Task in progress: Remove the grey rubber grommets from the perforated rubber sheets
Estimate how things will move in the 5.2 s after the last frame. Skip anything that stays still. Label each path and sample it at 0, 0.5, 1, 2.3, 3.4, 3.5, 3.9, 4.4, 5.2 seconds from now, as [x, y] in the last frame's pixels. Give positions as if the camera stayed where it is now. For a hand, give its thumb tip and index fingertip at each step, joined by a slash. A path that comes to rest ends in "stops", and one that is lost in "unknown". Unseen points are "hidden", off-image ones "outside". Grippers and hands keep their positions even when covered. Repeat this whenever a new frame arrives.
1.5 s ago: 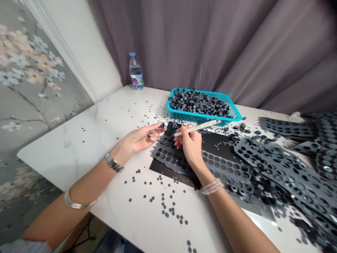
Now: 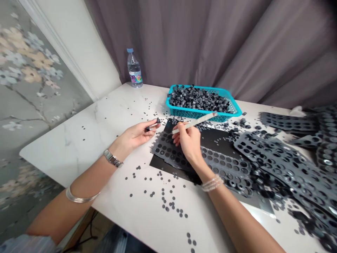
white pen-shaped tool: [195, 122] [215, 117] outside [261, 177] [210, 78] [210, 75] [215, 81] [265, 92] outside
right hand: [179, 122]/[175, 130] [198, 110]/[193, 117] [307, 136]/[271, 137] [252, 158]/[260, 170] [200, 86]/[205, 82] [196, 85]/[199, 75] [210, 84]/[218, 83] [251, 95]/[263, 93] outside

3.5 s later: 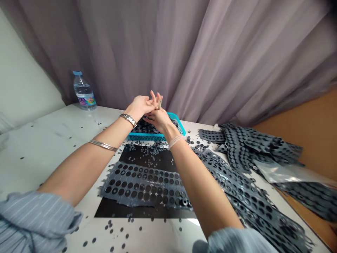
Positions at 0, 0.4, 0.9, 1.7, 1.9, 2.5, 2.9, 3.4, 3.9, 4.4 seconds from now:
white pen-shaped tool: [159, 105] [164, 110] [194, 120] [248, 187] [201, 202] [208, 191] [292, 215] [287, 145] outside outside
emptied perforated grey rubber sheet: [147, 187] [147, 187] [147, 187] [147, 187] [149, 188] [158, 185] [231, 186] stops
grey rubber sheet full of grommets: hidden hidden hidden hidden hidden hidden hidden [268, 166] [308, 138] [292, 109]
left hand: [151, 98]/[157, 96] [146, 101]/[152, 98] [122, 122]/[126, 119] [138, 115]/[139, 109] [137, 115]/[137, 109] [131, 114]/[129, 105] [140, 128]/[140, 114] [133, 127]/[134, 111] [154, 136]/[158, 119] [176, 161]/[178, 154]
right hand: [150, 113]/[151, 104] [161, 111]/[166, 111] [187, 122]/[194, 121] [237, 177]/[250, 182] [195, 200]/[200, 192] [217, 184]/[208, 187] [294, 215]/[289, 211] [277, 144]/[284, 143] outside outside

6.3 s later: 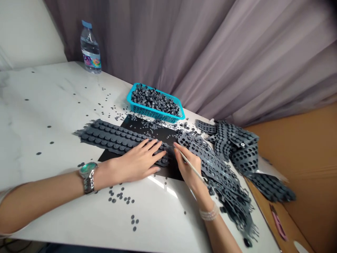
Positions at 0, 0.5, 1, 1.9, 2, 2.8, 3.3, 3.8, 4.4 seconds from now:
white pen-shaped tool: [192, 167] [181, 185] [178, 183] [190, 178] [188, 174] [177, 184] [193, 174] [199, 170] [183, 177]
left hand: [160, 167]/[165, 151] [160, 169]/[164, 154] [160, 169]/[164, 154] [160, 169]/[164, 155] [160, 169]/[164, 155] [161, 169]/[163, 155] [160, 169]/[165, 155] [130, 147]/[140, 132] [141, 169]/[153, 155]
right hand: [176, 151]/[173, 145] [170, 162]/[164, 155] [169, 162]/[162, 153] [177, 158]/[174, 149] [178, 157]/[176, 147] [169, 163]/[162, 154] [180, 154]/[176, 147] [190, 151]/[185, 138] [171, 156]/[166, 150]

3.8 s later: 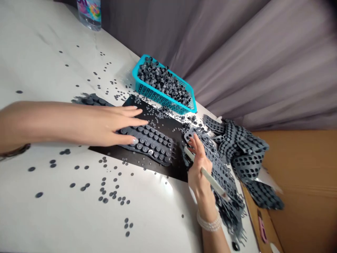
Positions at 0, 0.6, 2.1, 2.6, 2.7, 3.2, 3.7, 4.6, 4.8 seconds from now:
white pen-shaped tool: [207, 176] [187, 180] [180, 174] [191, 178] [189, 185] [179, 185] [181, 187] [191, 177] [181, 172]
grey rubber sheet full of grommets: [129, 131] [119, 125] stops
left hand: [130, 137]/[144, 120] [140, 164]/[156, 150] [136, 166]/[153, 151] stops
right hand: [201, 152]/[195, 135] [175, 153]/[171, 145] [167, 151]/[164, 145] [178, 152]/[176, 145] [173, 158]/[170, 151] [167, 157]/[163, 151] [167, 157]/[164, 152] [176, 150]/[174, 145] [166, 148]/[165, 144]

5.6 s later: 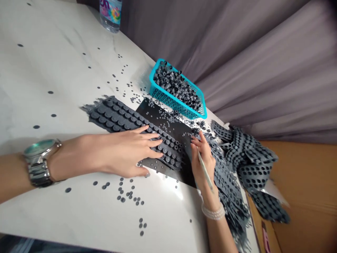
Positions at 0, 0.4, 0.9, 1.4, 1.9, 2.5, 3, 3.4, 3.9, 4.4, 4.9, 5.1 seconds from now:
white pen-shaped tool: [205, 170] [197, 176] [191, 179] [188, 178] [200, 175] [199, 175] [197, 183] [189, 188] [195, 188] [183, 185] [197, 178] [189, 175]
right hand: [191, 147]/[189, 141] [187, 151]/[185, 137] [178, 153]/[173, 144] [175, 152]/[171, 145] [185, 149]/[183, 143] [185, 147]/[181, 142] [178, 157]/[174, 153] [176, 157]/[171, 153] [177, 160]/[173, 155] [175, 156]/[169, 151] [180, 151]/[177, 146] [174, 150]/[169, 146]

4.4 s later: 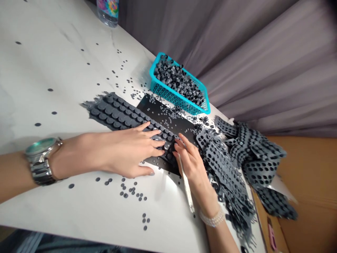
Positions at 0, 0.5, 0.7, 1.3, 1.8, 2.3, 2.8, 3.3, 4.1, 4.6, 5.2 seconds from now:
white pen-shaped tool: [186, 181] [200, 174] [192, 172] [199, 171] [191, 165] [195, 181] [191, 175] [209, 169] [193, 178] [190, 179] [199, 176]
grey rubber sheet full of grommets: [134, 123] [135, 123] [135, 124] [137, 125] [138, 124] [138, 125] [137, 124] [143, 130] stops
left hand: [153, 170]/[165, 154] [153, 171]/[167, 154] [155, 173]/[167, 156] [156, 173]/[166, 157] [156, 174]/[166, 156] [155, 173]/[165, 158] [155, 173]/[165, 158] [157, 181]/[170, 160] [157, 180]/[169, 162] stops
right hand: [178, 153]/[172, 148] [183, 147]/[180, 142] [176, 147]/[171, 143] [177, 147]/[174, 143] [187, 140]/[182, 136] [176, 153]/[172, 149] [185, 148]/[180, 141] [193, 142]/[191, 133] [177, 150]/[171, 146] [175, 150]/[170, 148] [183, 149]/[180, 145]

